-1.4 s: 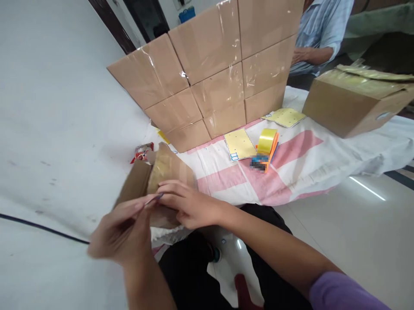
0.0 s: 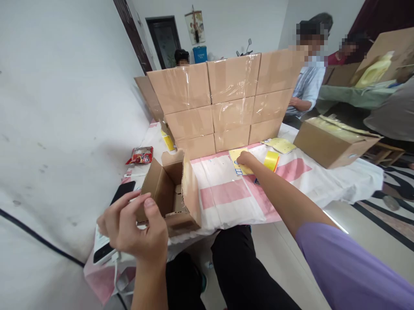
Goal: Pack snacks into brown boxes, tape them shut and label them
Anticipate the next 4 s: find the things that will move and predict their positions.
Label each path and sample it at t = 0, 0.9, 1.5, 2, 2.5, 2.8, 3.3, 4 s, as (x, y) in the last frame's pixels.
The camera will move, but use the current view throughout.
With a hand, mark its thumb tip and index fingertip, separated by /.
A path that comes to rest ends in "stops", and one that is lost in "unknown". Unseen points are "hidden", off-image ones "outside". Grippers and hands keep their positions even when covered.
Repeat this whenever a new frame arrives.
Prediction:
small brown cardboard box: (172, 195) (180, 181) (183, 192) (211, 187) (203, 193) (206, 197) (208, 205) (209, 206)
small blue and white label: hidden hidden hidden (191, 196) (151, 228) (156, 234) (164, 239) (169, 240)
left hand: (148, 202)/(149, 196) (161, 200)/(149, 180) (204, 210)/(203, 179) (140, 212)/(133, 201) (150, 235)/(150, 227) (157, 239)/(159, 231) (165, 241)/(165, 237) (170, 242)/(168, 238)

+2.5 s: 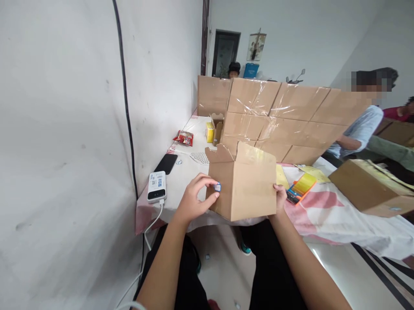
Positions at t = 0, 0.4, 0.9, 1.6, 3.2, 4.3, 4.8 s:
small brown cardboard box: (244, 183) (243, 188) (244, 194) (245, 196) (244, 187) (219, 162) (219, 162)
small blue and white label: (217, 187) (218, 193) (220, 199) (224, 202) (215, 195) (249, 197) (273, 172)
left hand: (215, 191)/(217, 185) (218, 196)/(220, 192) (221, 201)/(221, 199) (223, 204)/(225, 200) (212, 190)/(211, 191) (246, 194)/(247, 193) (265, 199)/(269, 193)
right hand: (273, 185)/(263, 176) (274, 186)/(264, 178) (277, 188)/(269, 177) (279, 187)/(269, 178) (277, 184)/(266, 178) (251, 197)/(250, 198) (273, 171)/(272, 171)

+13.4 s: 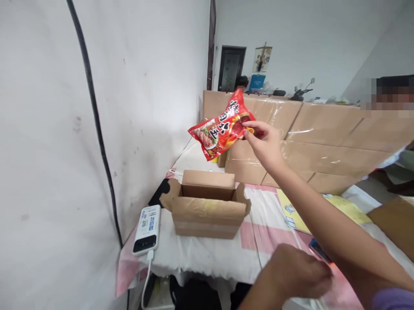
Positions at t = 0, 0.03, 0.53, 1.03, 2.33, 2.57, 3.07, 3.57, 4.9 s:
small brown cardboard box: (207, 207) (207, 207) (211, 217) (217, 224) (222, 226) (231, 232) (226, 226) (229, 226) (223, 226)
red snack packet: (222, 127) (227, 127) (240, 163) hidden hidden hidden hidden hidden hidden
orange and blue tape dispenser with yellow tape: (320, 251) (320, 251) (320, 251) (320, 251) (320, 251) (320, 251) (340, 236) (304, 226) (290, 227)
left hand: (330, 277)/(319, 276) (326, 276)/(317, 275) (187, 222)/(192, 212) (196, 248)/(204, 249) (195, 210)/(184, 197) (222, 217)/(221, 206) (242, 213)/(233, 213) (244, 220)/(237, 212) (315, 285)/(298, 282)
right hand: (244, 130)/(241, 125) (250, 131)/(248, 125) (267, 149)/(260, 132) unknown

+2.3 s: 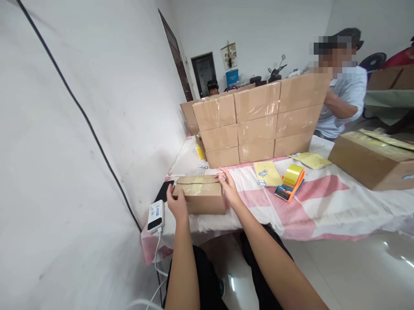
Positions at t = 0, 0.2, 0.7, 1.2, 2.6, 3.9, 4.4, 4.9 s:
orange and blue tape dispenser with yellow tape: (290, 183) (290, 183) (294, 178) (272, 181) (257, 183) (253, 190) (248, 189) (257, 189)
left hand: (178, 189)/(170, 183) (195, 187)/(194, 181) (209, 181)/(207, 185) (209, 184)/(208, 182) (255, 207)/(250, 211) (248, 205)/(248, 209) (241, 210)/(239, 216) (257, 203)/(253, 206)
right hand: (220, 175)/(219, 167) (224, 176)/(220, 171) (298, 176)/(309, 174) (268, 177)/(273, 182) (272, 172)/(264, 179) (263, 177)/(257, 182) (262, 176)/(253, 180) (262, 180)/(262, 181)

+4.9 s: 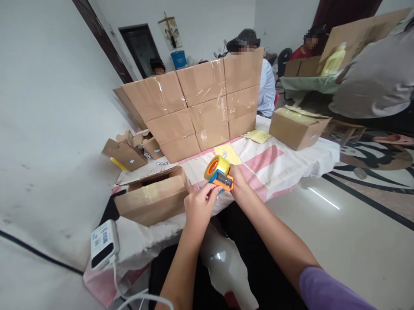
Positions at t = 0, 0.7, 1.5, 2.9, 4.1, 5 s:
orange and blue tape dispenser with yellow tape: (219, 173) (227, 165) (235, 162) (231, 165) (230, 168) (228, 168)
left hand: (220, 188)/(218, 191) (220, 193)/(215, 199) (224, 190)/(219, 191) (216, 184)/(212, 195) (223, 184)/(217, 191) (219, 187)/(220, 193)
right hand: (222, 163)/(222, 164) (244, 150)/(235, 158) (252, 148)/(242, 155) (248, 152)/(241, 158) (242, 157)/(239, 160) unknown

